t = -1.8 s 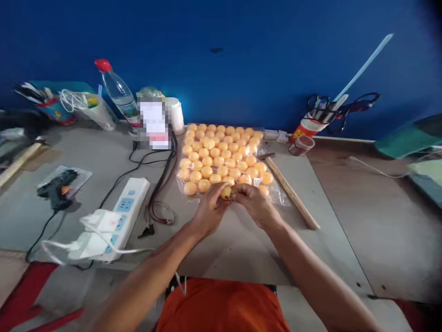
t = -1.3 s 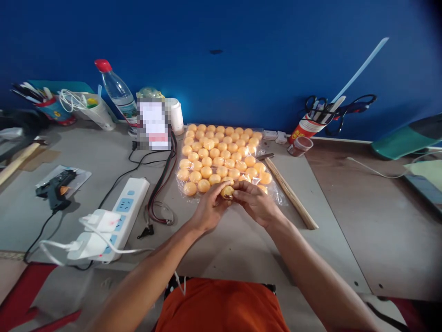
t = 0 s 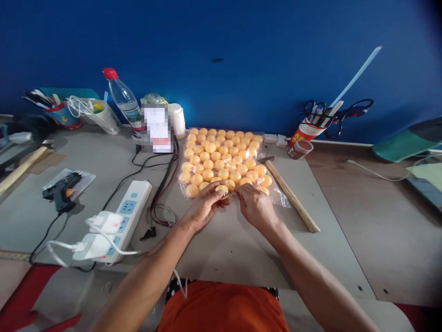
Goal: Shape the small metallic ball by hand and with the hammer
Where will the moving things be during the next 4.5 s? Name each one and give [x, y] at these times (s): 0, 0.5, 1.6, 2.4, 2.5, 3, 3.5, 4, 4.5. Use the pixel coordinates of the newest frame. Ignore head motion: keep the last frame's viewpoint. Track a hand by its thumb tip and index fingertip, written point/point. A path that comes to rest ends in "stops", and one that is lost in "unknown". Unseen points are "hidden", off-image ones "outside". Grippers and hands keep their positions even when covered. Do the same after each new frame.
left hand: [226, 191]/[227, 184] [228, 195]/[227, 184] [232, 198]/[231, 185] [234, 201]/[230, 187] [235, 201]/[231, 187] [234, 203]/[231, 189] [234, 203]/[232, 190] [236, 206]/[233, 190] [232, 204]/[232, 187]
right hand: [239, 193]/[235, 198] [239, 196]/[235, 196] [238, 192]/[234, 193] [239, 191]/[233, 189] [237, 194]/[231, 190] [235, 201]/[231, 199] [234, 199]/[231, 197] [233, 200]/[235, 199] [233, 200]/[235, 201]

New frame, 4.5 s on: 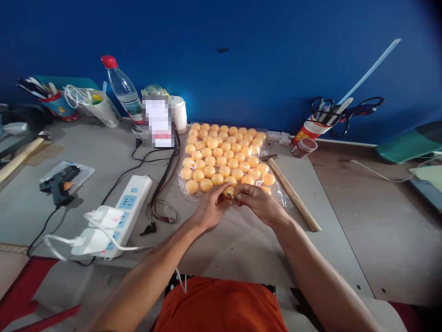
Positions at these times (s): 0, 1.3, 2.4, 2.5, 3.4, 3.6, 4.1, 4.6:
left hand: [234, 201]/[234, 184] [234, 201]/[234, 187] [232, 189]/[234, 184] [234, 190]/[234, 185] [228, 186]/[233, 185] [231, 189]/[233, 185] stops
right hand: [235, 198]/[237, 199] [235, 198]/[236, 199] [237, 192]/[239, 193] [237, 192]/[239, 193] [238, 191]/[240, 192] [237, 191]/[239, 193] [234, 197]/[224, 187] [233, 195]/[224, 191]

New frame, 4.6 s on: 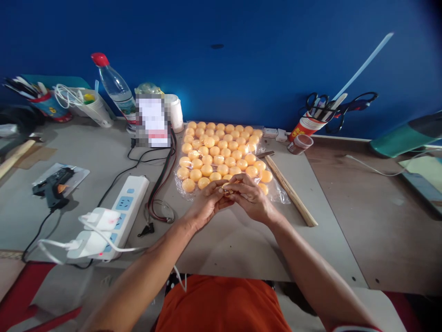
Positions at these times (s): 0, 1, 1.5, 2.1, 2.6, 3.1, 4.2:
left hand: [228, 189]/[228, 184] [229, 188]/[227, 183] [222, 182]/[220, 177] [222, 185]/[222, 177] [226, 185]/[224, 178] [227, 189]/[226, 176] [234, 193]/[231, 183]
right hand: [231, 193]/[221, 190] [235, 191]/[228, 179] [237, 192]/[232, 196] [237, 190]/[234, 195] [240, 184]/[240, 186] [241, 186]/[239, 183] [232, 193]/[234, 196]

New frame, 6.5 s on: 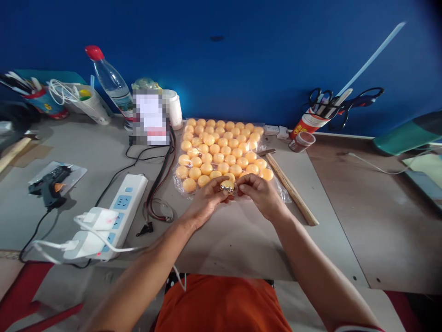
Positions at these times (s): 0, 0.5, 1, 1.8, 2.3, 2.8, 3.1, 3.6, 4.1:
small metal-studded yellow ball: [227, 186] [219, 183] [218, 183] [222, 182] [223, 181] [224, 183] [224, 183] [224, 183] [220, 183]
left hand: [233, 191]/[229, 180] [224, 184]/[221, 177] [224, 182]/[220, 176] [219, 181]/[223, 173] [218, 181]/[223, 173] [223, 183]/[223, 174] [224, 184]/[224, 175] [222, 182]/[224, 173] [228, 189]/[224, 176]
right hand: [239, 187]/[239, 185] [238, 191]/[235, 195] [236, 189]/[230, 187] [232, 189]/[231, 193] [240, 188]/[236, 190] [240, 184]/[238, 187] stops

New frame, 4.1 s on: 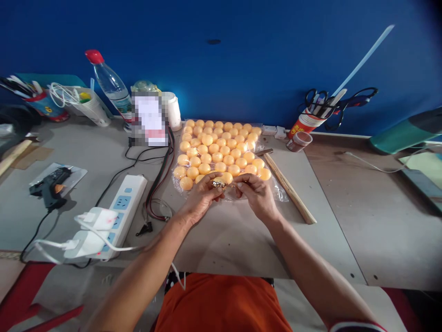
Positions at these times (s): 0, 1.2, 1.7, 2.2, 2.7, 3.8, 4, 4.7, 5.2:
small metal-studded yellow ball: [218, 183] [223, 185] [224, 186] [224, 186] [225, 187] [226, 188] [226, 187] [221, 183] [217, 181]
left hand: [226, 188]/[222, 176] [232, 191]/[226, 181] [232, 192]/[226, 181] [233, 193]/[226, 182] [231, 194]/[227, 182] [233, 194]/[227, 183] [232, 194]/[226, 183] [224, 185]/[222, 174] [219, 182]/[219, 172]
right hand: [237, 184]/[236, 183] [229, 189]/[230, 189] [228, 189]/[230, 189] [228, 191]/[230, 192] [229, 193]/[231, 192] [227, 191]/[235, 189] [228, 191]/[235, 190] [234, 189]/[231, 193] [236, 191]/[233, 195]

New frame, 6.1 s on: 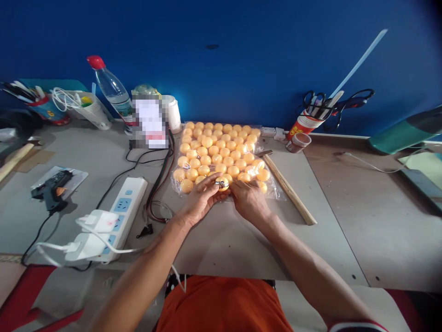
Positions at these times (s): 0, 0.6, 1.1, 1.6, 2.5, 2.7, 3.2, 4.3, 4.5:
left hand: [221, 185]/[222, 175] [222, 186]/[221, 178] [224, 188]/[223, 176] [223, 188]/[223, 181] [227, 190]/[227, 179] [230, 192]/[224, 177] [231, 194]/[222, 180] [226, 197]/[226, 184] [225, 198]/[227, 185]
right hand: [234, 191]/[232, 194] [232, 192]/[231, 195] [238, 191]/[236, 194] [237, 191]/[237, 195] [238, 188]/[238, 191] [238, 185]/[238, 185] [236, 187]/[236, 187] [233, 191]/[227, 192] [231, 195]/[229, 194]

